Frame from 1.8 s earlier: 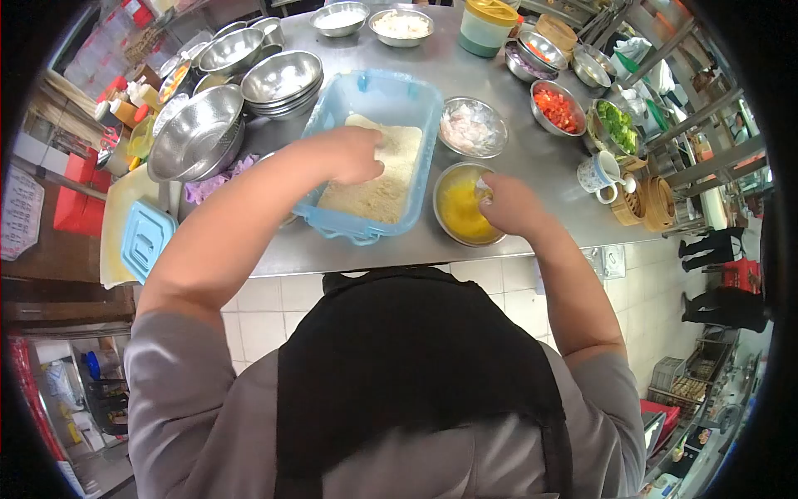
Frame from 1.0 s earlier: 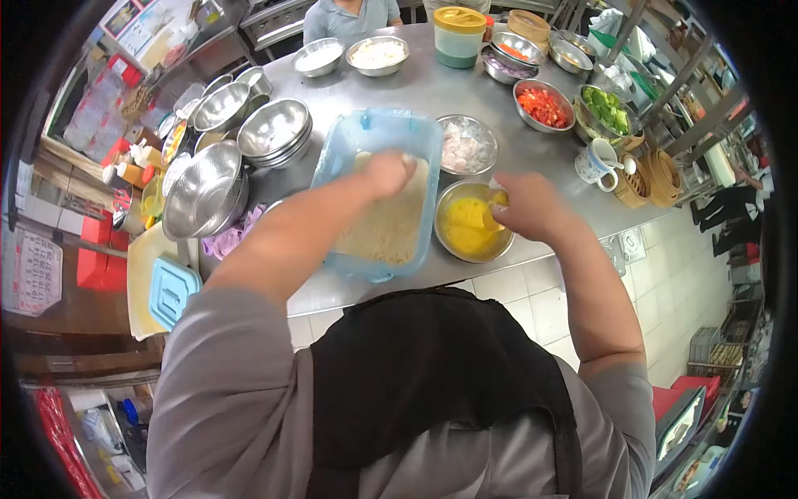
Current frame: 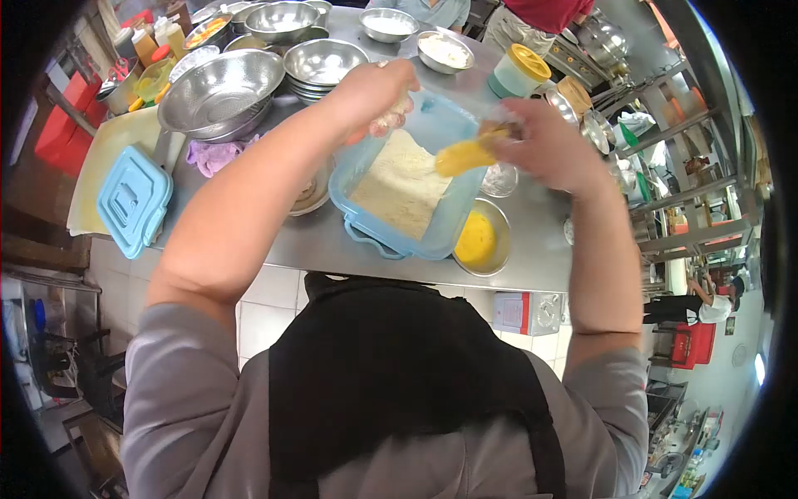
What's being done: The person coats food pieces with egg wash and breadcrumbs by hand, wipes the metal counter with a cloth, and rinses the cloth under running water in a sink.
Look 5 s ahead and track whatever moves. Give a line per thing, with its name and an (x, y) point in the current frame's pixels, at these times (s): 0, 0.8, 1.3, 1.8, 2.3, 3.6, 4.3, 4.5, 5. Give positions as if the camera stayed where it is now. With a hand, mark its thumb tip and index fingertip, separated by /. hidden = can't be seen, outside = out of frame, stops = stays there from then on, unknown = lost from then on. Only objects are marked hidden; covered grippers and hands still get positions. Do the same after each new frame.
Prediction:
left hand: (414, 74)/(417, 90) (436, 194)/(439, 178) (417, 203)/(405, 202) (413, 221)/(421, 193) (403, 206)/(408, 194) (418, 168)/(398, 172) (428, 154)/(414, 164) (419, 168)/(403, 176) (397, 196)/(394, 177)
right hand: (488, 146)/(489, 118) (542, 193)/(545, 175) (544, 219)/(546, 202) (543, 231)/(545, 214) (539, 240)/(543, 223) (536, 248)/(540, 230) (532, 245)/(536, 229) (528, 249)/(532, 231) (533, 253)/(537, 234)

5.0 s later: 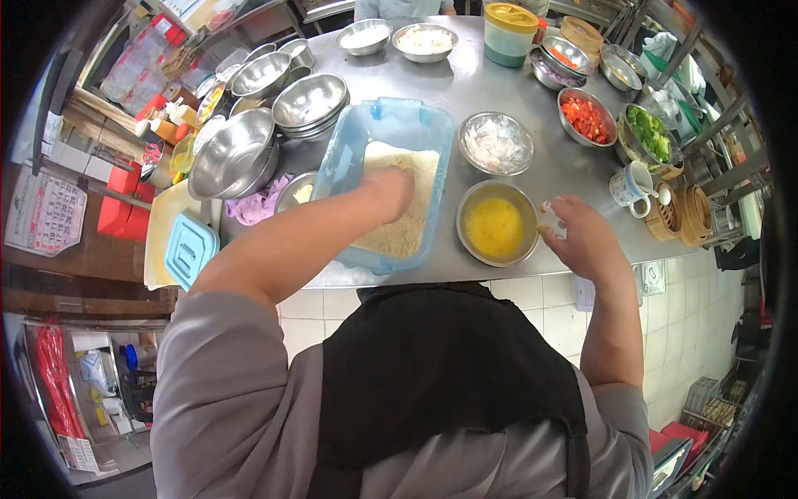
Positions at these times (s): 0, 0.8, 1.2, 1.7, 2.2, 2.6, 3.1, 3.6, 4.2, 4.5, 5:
flat meat slice: hidden (377, 175) (241, 182) (303, 209) (286, 202) stops
flat meat slice: hidden hidden hidden hidden (491, 135) (500, 136) (500, 211) (492, 227) (491, 231) (493, 221) (503, 216)
left hand: (401, 203)/(398, 184) (360, 163)/(361, 144) (233, 174)/(232, 155) (293, 201)/(287, 194) (301, 206)/(298, 183) (307, 217)/(305, 198) (339, 204)/(340, 186) (344, 207)/(347, 185) (343, 211)/(343, 190) stops
right hand: (547, 231)/(550, 207) (541, 232)/(545, 207) (523, 218)/(525, 194) (516, 156)/(513, 144) (488, 153)/(498, 132) (497, 131)/(511, 114) (505, 210)/(504, 197) (505, 221)/(497, 207) (495, 237)/(500, 226) (506, 220)/(503, 211) (512, 216)/(510, 198)

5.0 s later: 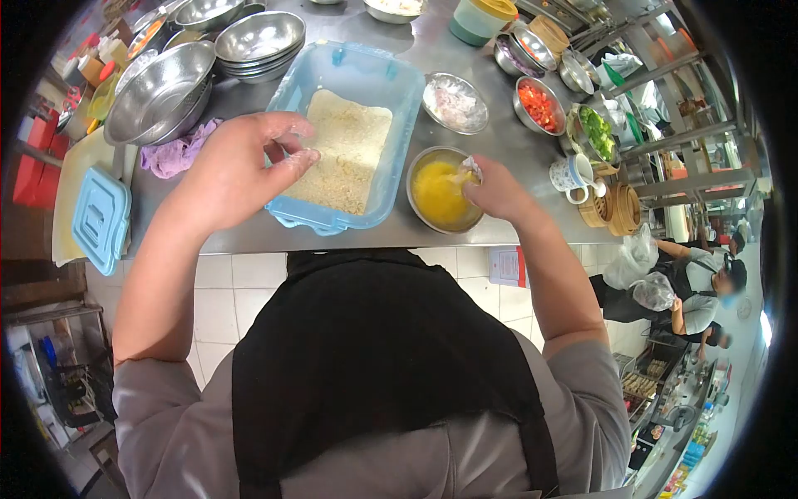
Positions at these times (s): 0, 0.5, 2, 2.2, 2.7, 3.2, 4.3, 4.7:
flat meat slice: (455, 183) (456, 185) (439, 197) (457, 194) (460, 194) (462, 104) hidden hidden
left hand: (306, 157)/(305, 134) (300, 161)/(298, 142) (374, 158)/(376, 140) (381, 133)/(375, 128) (366, 81)/(369, 102) (307, 46)/(318, 64) (307, 208)/(292, 191) (353, 128)/(331, 140)
right hand: (466, 184)/(464, 167) (466, 187)/(460, 176) (459, 213)/(454, 207) (485, 199)/(480, 188) (483, 197)/(486, 179) (495, 87)/(482, 54) (501, 172)/(500, 147) (506, 171)/(506, 149)

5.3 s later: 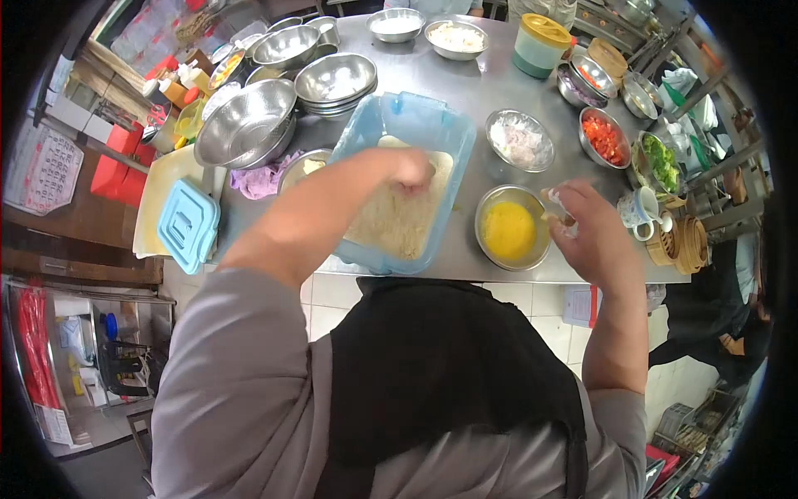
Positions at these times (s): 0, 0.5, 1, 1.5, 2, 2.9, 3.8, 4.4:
flat meat slice: hidden hidden hidden (422, 179) (409, 184) hidden (379, 152) (315, 183)
left hand: (430, 177)/(420, 189) (413, 214)/(412, 181) (404, 204)/(404, 195) (404, 188)/(411, 167) (395, 242)/(372, 232) (411, 193)/(411, 170) (364, 158)/(367, 135) (304, 194)/(307, 173)
right hand: (557, 220)/(556, 195) (560, 224)/(560, 199) (555, 223)/(557, 200) (551, 223)/(553, 201) (546, 235)/(550, 212) (554, 244)/(557, 220) (544, 234)/(547, 211) (543, 193)/(550, 180)

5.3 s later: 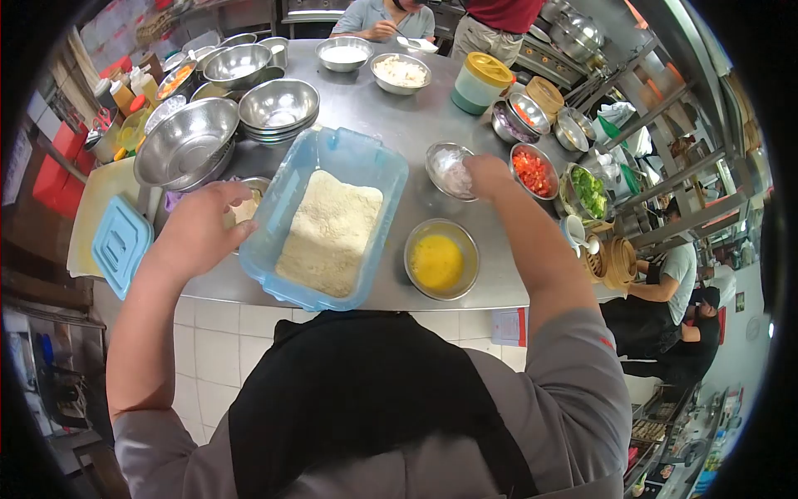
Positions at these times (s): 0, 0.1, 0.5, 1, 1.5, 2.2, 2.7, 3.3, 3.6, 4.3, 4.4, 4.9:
flat meat slice: (459, 176) (461, 175) (473, 187) (439, 261) (434, 263) (449, 261) (441, 261) (445, 256) (439, 261) (444, 256) (448, 253) (454, 250)
left hand: (247, 229)/(244, 196) (252, 228)/(249, 195) (292, 217)/(289, 186) (329, 241)/(327, 211) (324, 244)/(321, 215) (215, 172)/(211, 154) (236, 173)/(241, 157) (313, 203)/(312, 182) (334, 222)/(326, 199) (368, 233)/(373, 230) (360, 224)/(365, 222) (364, 179)/(363, 186)
right hand: (477, 180)/(471, 171) (479, 175)/(476, 165) (486, 195)/(487, 183) (446, 268)/(444, 249) (440, 273)/(446, 264) (443, 260)/(444, 240) (445, 265)/(448, 252) (458, 253)/(454, 240) (450, 267)/(447, 257) (457, 266)/(459, 253) (460, 264)/(461, 251) (466, 260)/(471, 242)

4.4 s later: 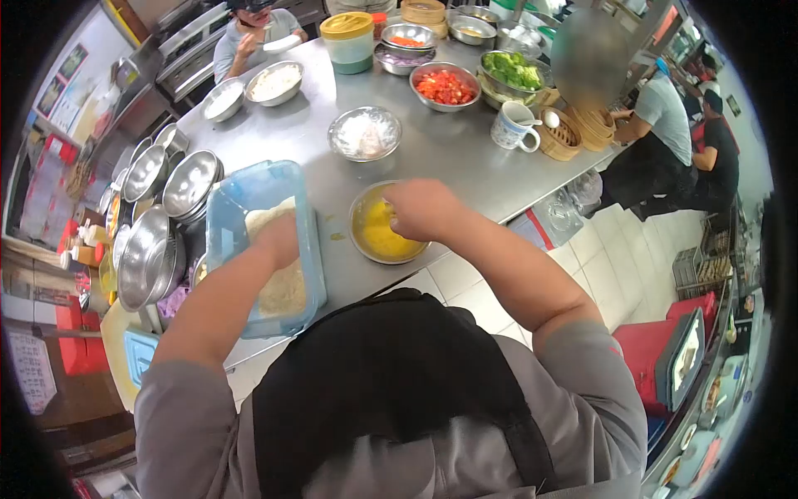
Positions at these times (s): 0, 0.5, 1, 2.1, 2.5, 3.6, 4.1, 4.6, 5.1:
flat meat slice: (384, 216) (383, 211) (274, 169) hidden hidden hidden hidden hidden (278, 243)
left hand: (304, 235)/(310, 230) (263, 205)/(269, 210) (202, 213)/(217, 214) (293, 253)/(293, 227) (283, 266)/(288, 239) (266, 225)/(260, 246) (306, 239)/(305, 254) (293, 261)/(292, 244) (275, 259)/(267, 233)
right hand: (399, 219)/(397, 206) (397, 214)/(396, 193) (278, 169)/(273, 151) (373, 202)/(366, 177) (373, 200)/(371, 177) (400, 200)/(391, 176) (388, 204)/(381, 180) (396, 200)/(388, 179) (399, 198)/(388, 176)

